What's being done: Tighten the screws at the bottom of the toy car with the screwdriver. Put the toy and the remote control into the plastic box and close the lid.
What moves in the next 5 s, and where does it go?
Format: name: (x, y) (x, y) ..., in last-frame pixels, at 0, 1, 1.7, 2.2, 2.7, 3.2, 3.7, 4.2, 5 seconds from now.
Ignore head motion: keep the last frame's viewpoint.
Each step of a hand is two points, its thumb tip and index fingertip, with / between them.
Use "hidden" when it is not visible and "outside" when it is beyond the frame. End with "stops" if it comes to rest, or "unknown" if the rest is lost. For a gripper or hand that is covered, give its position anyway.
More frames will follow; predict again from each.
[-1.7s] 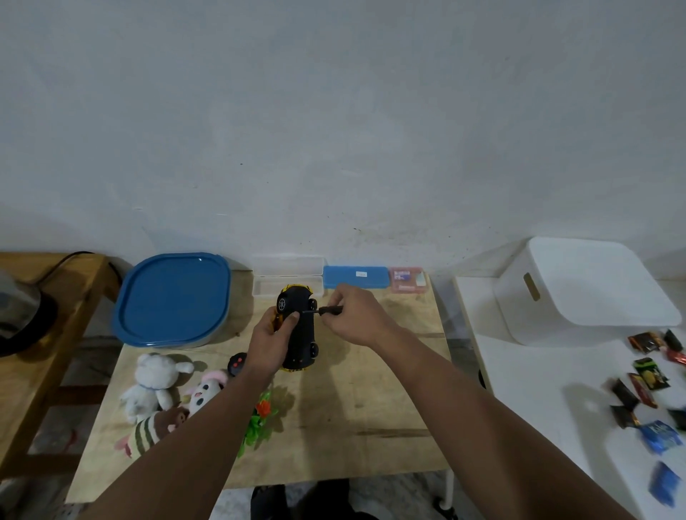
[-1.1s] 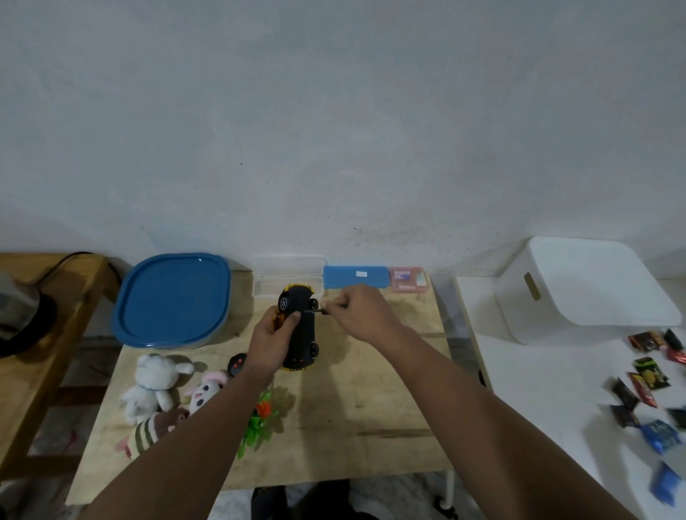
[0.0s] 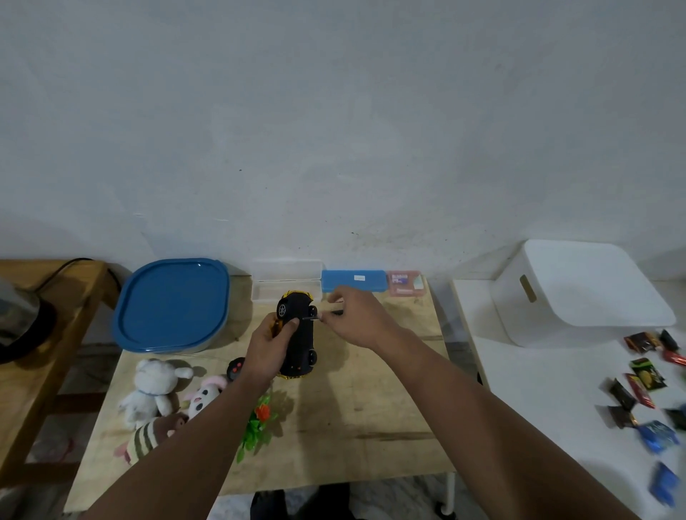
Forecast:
yellow toy car: (297, 333) (301, 337) (301, 332) (305, 338) (311, 333) (334, 339) (338, 341) (320, 339) (320, 339)
small black screwdriver: (330, 313) (331, 317) (331, 316) (332, 322) (354, 313) (371, 318) (375, 326) (355, 305) (284, 289)
left hand: (293, 318)/(296, 315) (299, 322)/(301, 320) (300, 318)/(301, 314) (299, 327)/(308, 328) (314, 330)/(307, 317) (340, 358)/(327, 327) (349, 364)/(333, 330) (318, 338)/(299, 310) (276, 301)/(250, 286)
right hand: (320, 312)/(331, 308) (322, 318)/(332, 313) (324, 317)/(332, 309) (333, 314)/(339, 326) (355, 306)/(363, 321) (372, 311)/(377, 324) (373, 317)/(379, 331) (360, 306)/(356, 304) (293, 287)/(291, 279)

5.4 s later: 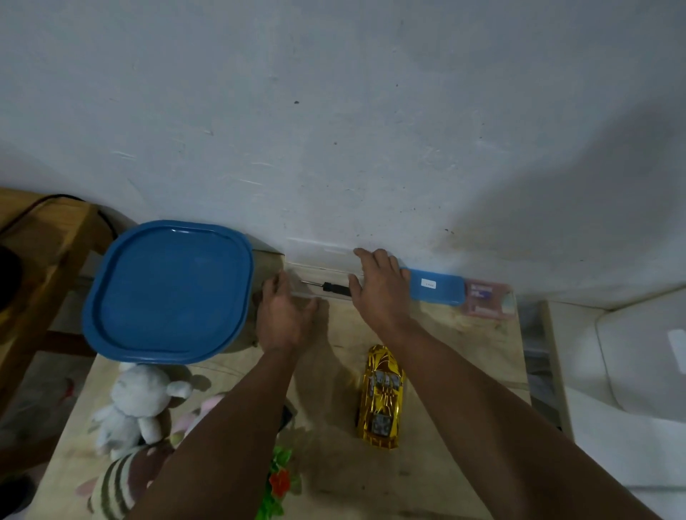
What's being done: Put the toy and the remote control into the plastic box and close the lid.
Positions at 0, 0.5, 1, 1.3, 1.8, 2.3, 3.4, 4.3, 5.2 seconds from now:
blue square lid: (169, 291) (169, 291) (169, 291) (169, 291) (169, 291) (174, 288) (159, 260) (343, 307) (310, 321)
left hand: (316, 299)/(284, 272) (313, 297)/(284, 266) (309, 298)/(289, 255) (307, 308)/(293, 265) (83, 301)/(61, 275) (82, 321)/(101, 308) (94, 329)/(106, 328) (96, 326)/(106, 322) (145, 512)/(145, 397)
right hand: (352, 276)/(359, 253) (356, 296)/(349, 291) (344, 317)/(337, 281) (345, 316)/(335, 283) (198, 349)/(187, 305) (210, 354)/(188, 325) (199, 313)/(182, 298) (385, 287)/(393, 260) (198, 484)/(194, 422)

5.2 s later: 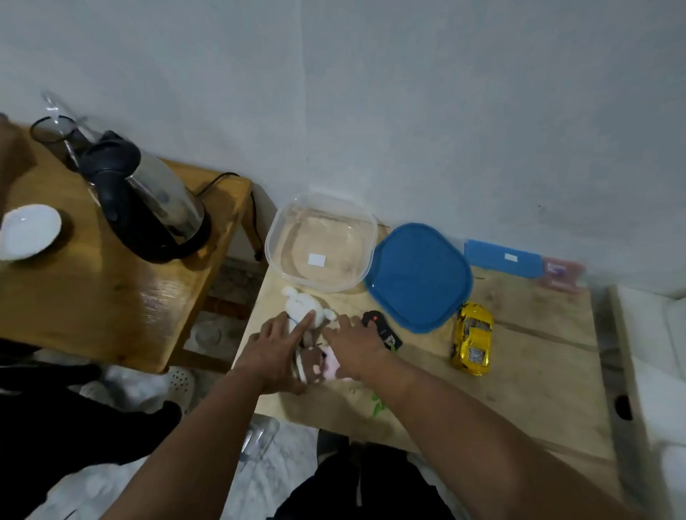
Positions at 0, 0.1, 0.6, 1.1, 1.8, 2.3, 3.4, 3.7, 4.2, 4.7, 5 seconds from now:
white plush toy: (302, 315) (302, 315) (294, 323) (286, 215) (316, 229) stops
brown striped plush toy: (304, 365) (304, 365) (301, 369) (308, 254) (315, 261) stops
pink plush toy: (331, 360) (331, 360) (338, 344) (347, 246) (351, 250) (348, 239) stops
small artificial flower plant: (377, 404) (377, 404) (377, 404) (377, 404) (377, 404) (373, 382) (326, 271) (330, 271) (343, 269) stops
black remote control: (382, 330) (382, 330) (382, 330) (382, 330) (382, 330) (382, 330) (382, 330) (382, 330) (382, 333) (378, 328) (409, 293)
left hand: (309, 388)/(309, 310) (313, 384)/(315, 312) (311, 393)/(301, 341) (319, 281)/(301, 243) (311, 261)/(299, 244) (293, 274)/(270, 248) (277, 260)/(277, 256) (276, 263)/(276, 257) stops
right hand: (341, 377)/(333, 337) (341, 373)/(331, 329) (342, 358)/(335, 326) (341, 250)/(351, 226) (369, 277)/(362, 270) (389, 401)/(378, 370) (326, 285)/(322, 263) (335, 281)/(329, 254) (376, 310)/(380, 306) (373, 344)/(376, 313) (406, 313)/(402, 280)

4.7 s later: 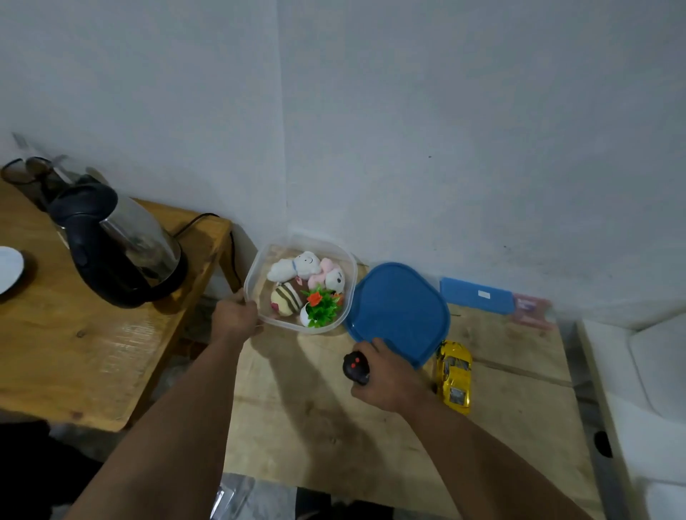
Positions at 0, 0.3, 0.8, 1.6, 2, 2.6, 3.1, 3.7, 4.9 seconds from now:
blue square lid: (399, 313) (399, 313) (399, 313) (399, 313) (399, 313) (399, 313) (398, 313) (400, 319) (308, 294)
black remote control: (358, 368) (387, 332) (363, 264) (325, 256) (328, 261) (332, 269) (332, 269) (332, 269) hidden
left hand: (250, 304)/(252, 296) (249, 305)/(250, 296) (257, 302)/(245, 292) (280, 269)/(280, 268) (291, 276)/(286, 271) (272, 273)/(273, 253) (250, 280)/(254, 280) (252, 291)/(247, 291) (255, 297)/(251, 296)
right hand: (353, 386)/(355, 353) (385, 353)/(380, 319) (364, 278)/(358, 246) (339, 256)/(337, 249) (328, 269)/(328, 252) (359, 256)/(362, 258) (391, 308)/(413, 270) (394, 300)/(417, 272) (281, 342)/(283, 333)

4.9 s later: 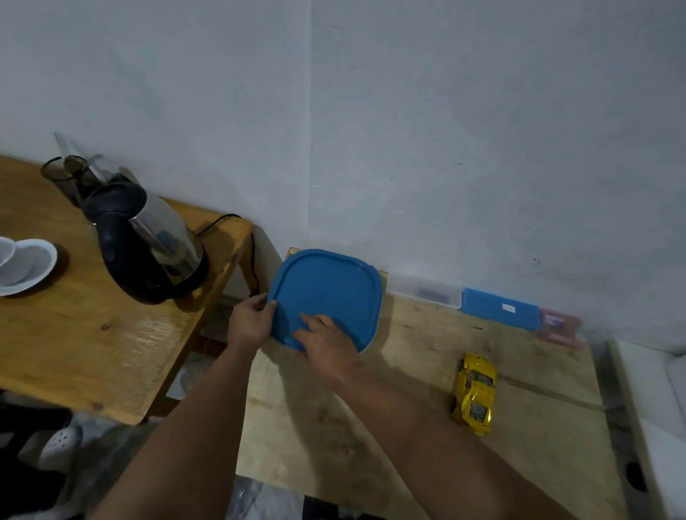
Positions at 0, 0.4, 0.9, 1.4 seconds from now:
left hand: (273, 300)/(269, 299) (281, 299)/(272, 289) (280, 299)/(270, 279) (291, 293)/(275, 274)
right hand: (297, 347)/(299, 338) (328, 324)/(351, 293) (331, 325)/(350, 292) (342, 311)/(354, 282)

